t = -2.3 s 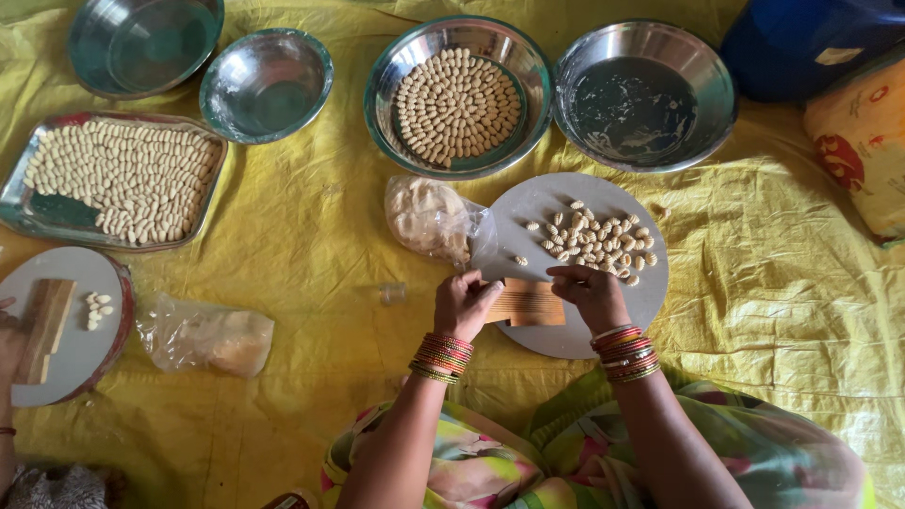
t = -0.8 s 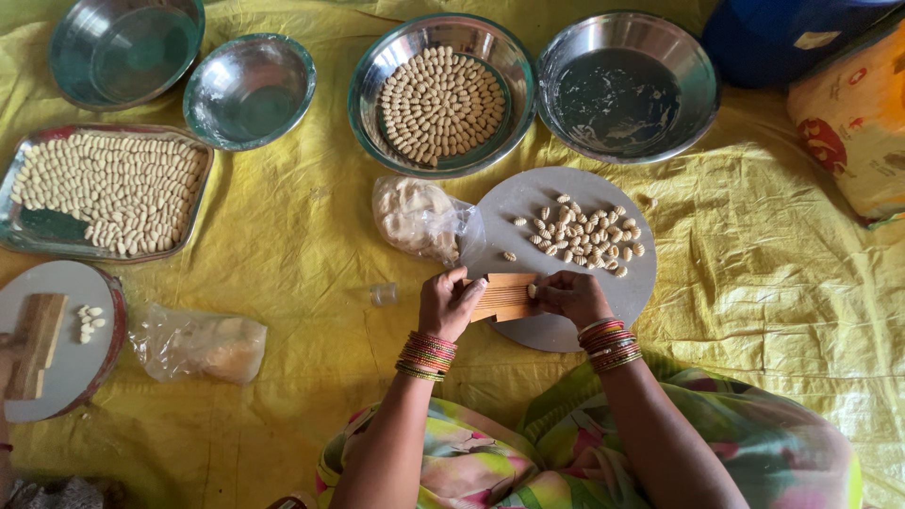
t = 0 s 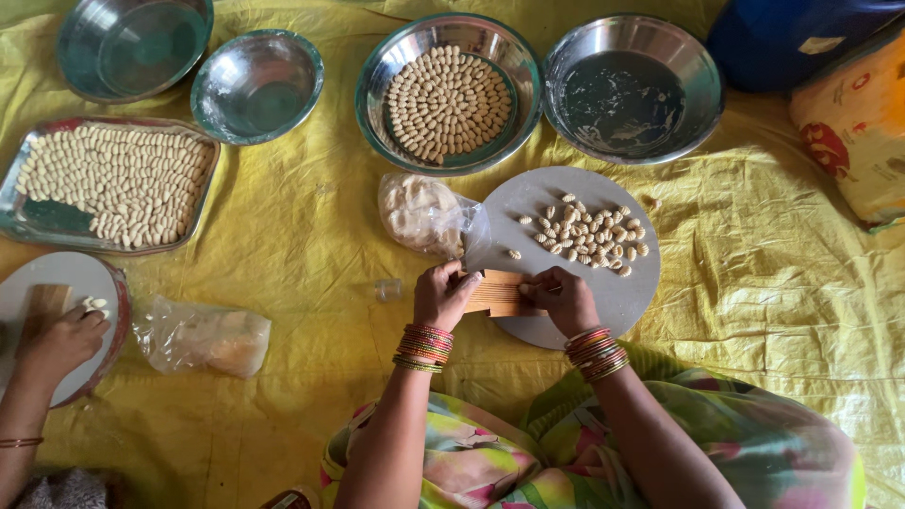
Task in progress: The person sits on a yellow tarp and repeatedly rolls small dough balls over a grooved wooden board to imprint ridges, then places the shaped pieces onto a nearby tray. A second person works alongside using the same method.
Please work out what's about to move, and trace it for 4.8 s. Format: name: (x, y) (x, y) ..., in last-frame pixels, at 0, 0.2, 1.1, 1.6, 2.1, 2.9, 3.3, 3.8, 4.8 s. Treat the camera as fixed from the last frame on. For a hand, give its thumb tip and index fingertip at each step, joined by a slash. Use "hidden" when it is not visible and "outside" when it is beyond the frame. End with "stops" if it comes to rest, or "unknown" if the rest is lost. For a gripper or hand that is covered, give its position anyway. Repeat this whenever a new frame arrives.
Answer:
grooved wooden board: (501, 293) (496, 294) (520, 296) stops
small dough piece: (525, 288) hidden hidden hidden hidden (552, 261) stops
palm-sized dough lump: hidden hidden hidden hidden hidden hidden (437, 285) (479, 274) (464, 291)
left hand: (478, 273)/(472, 281) (467, 274)/(451, 286) (486, 270)/(508, 263) (498, 282)/(517, 272) (507, 286)/(506, 270) (456, 266)/(465, 267) (439, 259)/(438, 278) (482, 273)/(472, 248) (460, 280)/(458, 247)
right hand: (530, 291)/(537, 286) (536, 299)/(539, 291) (496, 317)/(496, 287) (506, 304)/(506, 288) (507, 302)/(507, 292) (559, 261)/(558, 255) (569, 257)/(562, 258) (557, 261)/(551, 261) (555, 263)/(562, 262)

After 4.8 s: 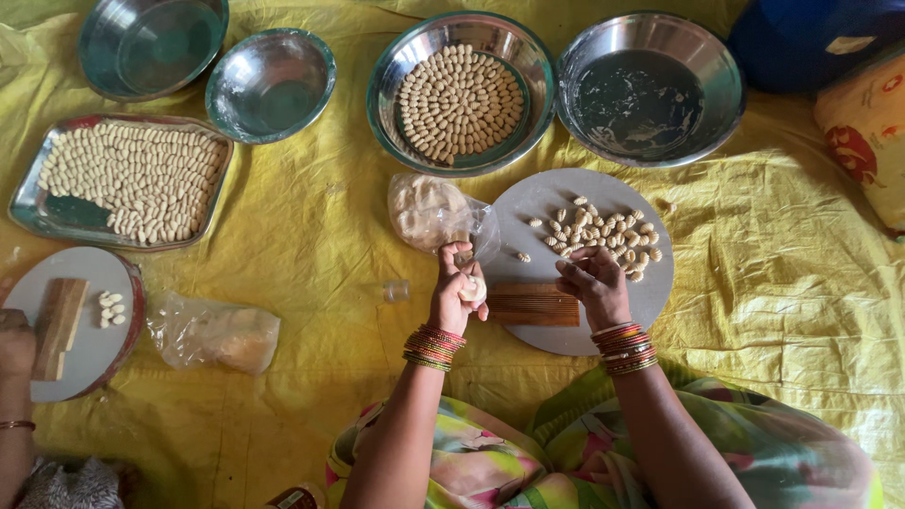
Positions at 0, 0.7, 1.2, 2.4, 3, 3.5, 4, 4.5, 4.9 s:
grooved wooden board: (526, 303) (526, 303) (518, 305) (499, 283) (497, 285) (503, 286) (498, 290) stops
small dough piece: (561, 264) (563, 262) (564, 261) hidden (533, 285) (539, 284) (542, 284) (544, 284) (551, 278)
left hand: (468, 280)/(467, 246) (489, 285)/(489, 258) (459, 284)/(437, 274) (482, 271)/(479, 274) (481, 273)/(479, 274) (478, 274)/(472, 272) (469, 285)/(445, 278) (467, 285)/(437, 268) (463, 284)/(441, 287)
right hand: (566, 264)/(573, 263) (562, 268)/(559, 265) (565, 262)/(551, 267) (545, 282)/(544, 274) (538, 286)/(539, 278) (541, 284)/(544, 279) (546, 284)/(550, 278) (554, 281)/(555, 278) (558, 278)/(553, 272)

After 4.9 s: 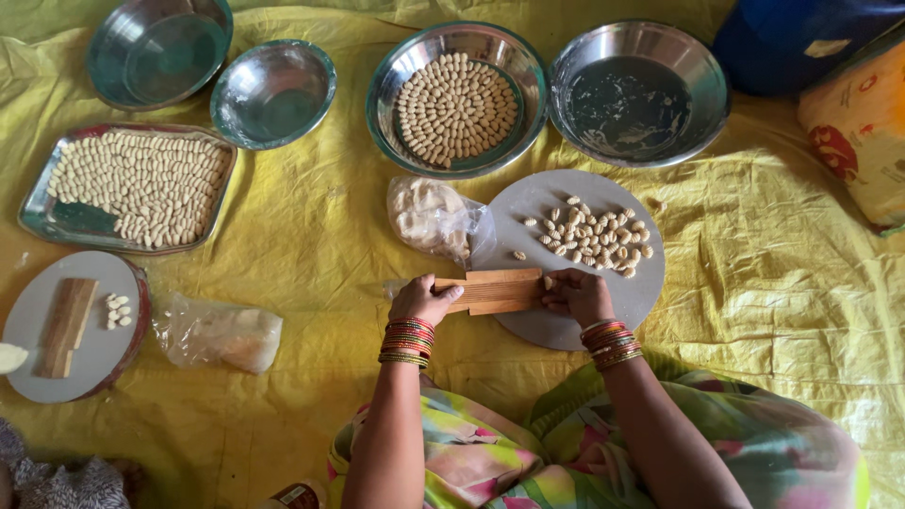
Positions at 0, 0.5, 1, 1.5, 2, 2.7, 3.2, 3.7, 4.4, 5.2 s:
grooved wooden board: (493, 291) (489, 297) (499, 299) (493, 305) (486, 305) (481, 305) (481, 305) (481, 305) (481, 305) (496, 293)
palm-sized dough lump: hidden hidden hidden hidden (436, 296) (413, 314) hidden hidden hidden hidden
left hand: (462, 288)/(440, 292) (462, 293)/(438, 293) (470, 292)/(444, 293) (453, 308)/(436, 295) (436, 303)/(434, 279) (416, 311)/(411, 296) (412, 309)/(415, 280) (429, 296)/(425, 277) (450, 274)/(455, 267) (452, 283)/(442, 304)
right hand: (555, 283)/(550, 277) (558, 275)/(550, 273) (553, 277)/(547, 277) (529, 293)/(525, 297) (524, 309)/(515, 299) (526, 278)/(519, 273) (510, 256)/(511, 252) (542, 282)/(546, 275) (570, 283)/(569, 281) (552, 283)/(550, 279)

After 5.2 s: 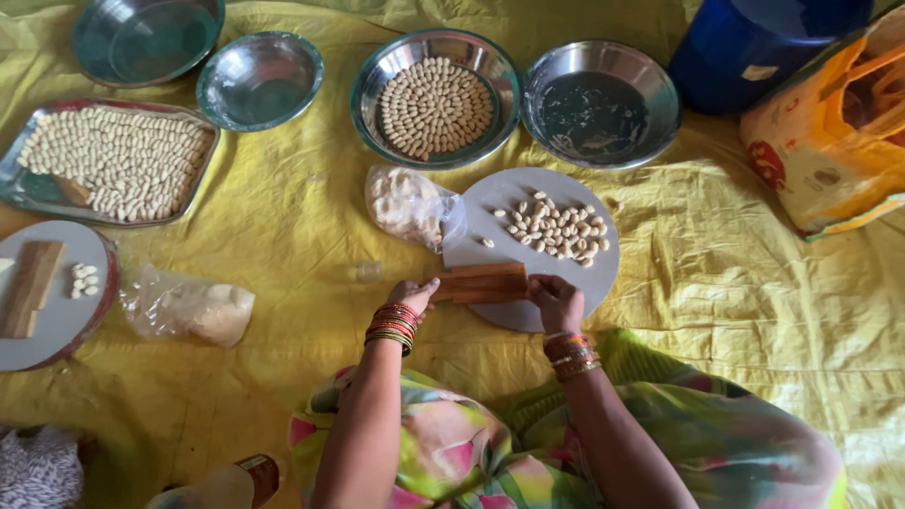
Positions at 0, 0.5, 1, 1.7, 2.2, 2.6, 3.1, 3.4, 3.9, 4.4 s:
grooved wooden board: (478, 283) (504, 290) (510, 291) (505, 293) (507, 293) (510, 293) (506, 297) (503, 297) (503, 296) (507, 289)
small dough piece: hidden hidden hidden (513, 294) (519, 293) (522, 291) (522, 288) (517, 290) (570, 277) (618, 266)
left hand: (438, 279)/(427, 300) (479, 278)/(471, 283) (489, 287)/(477, 291) (485, 287)/(470, 294) (485, 286)/(467, 298) (486, 287)/(478, 289) (482, 285)/(470, 291) (483, 285)/(467, 292) (477, 284)/(461, 296) (455, 297)/(445, 285)
right hand: (533, 281)/(532, 278) (536, 288)/(532, 283) (507, 296)/(505, 290) (515, 294)/(518, 287) (524, 294)/(525, 287) (531, 292)/(532, 289) (540, 279)/(535, 279) (516, 289)/(523, 281) (555, 282)/(548, 280) (623, 269)/(630, 254)

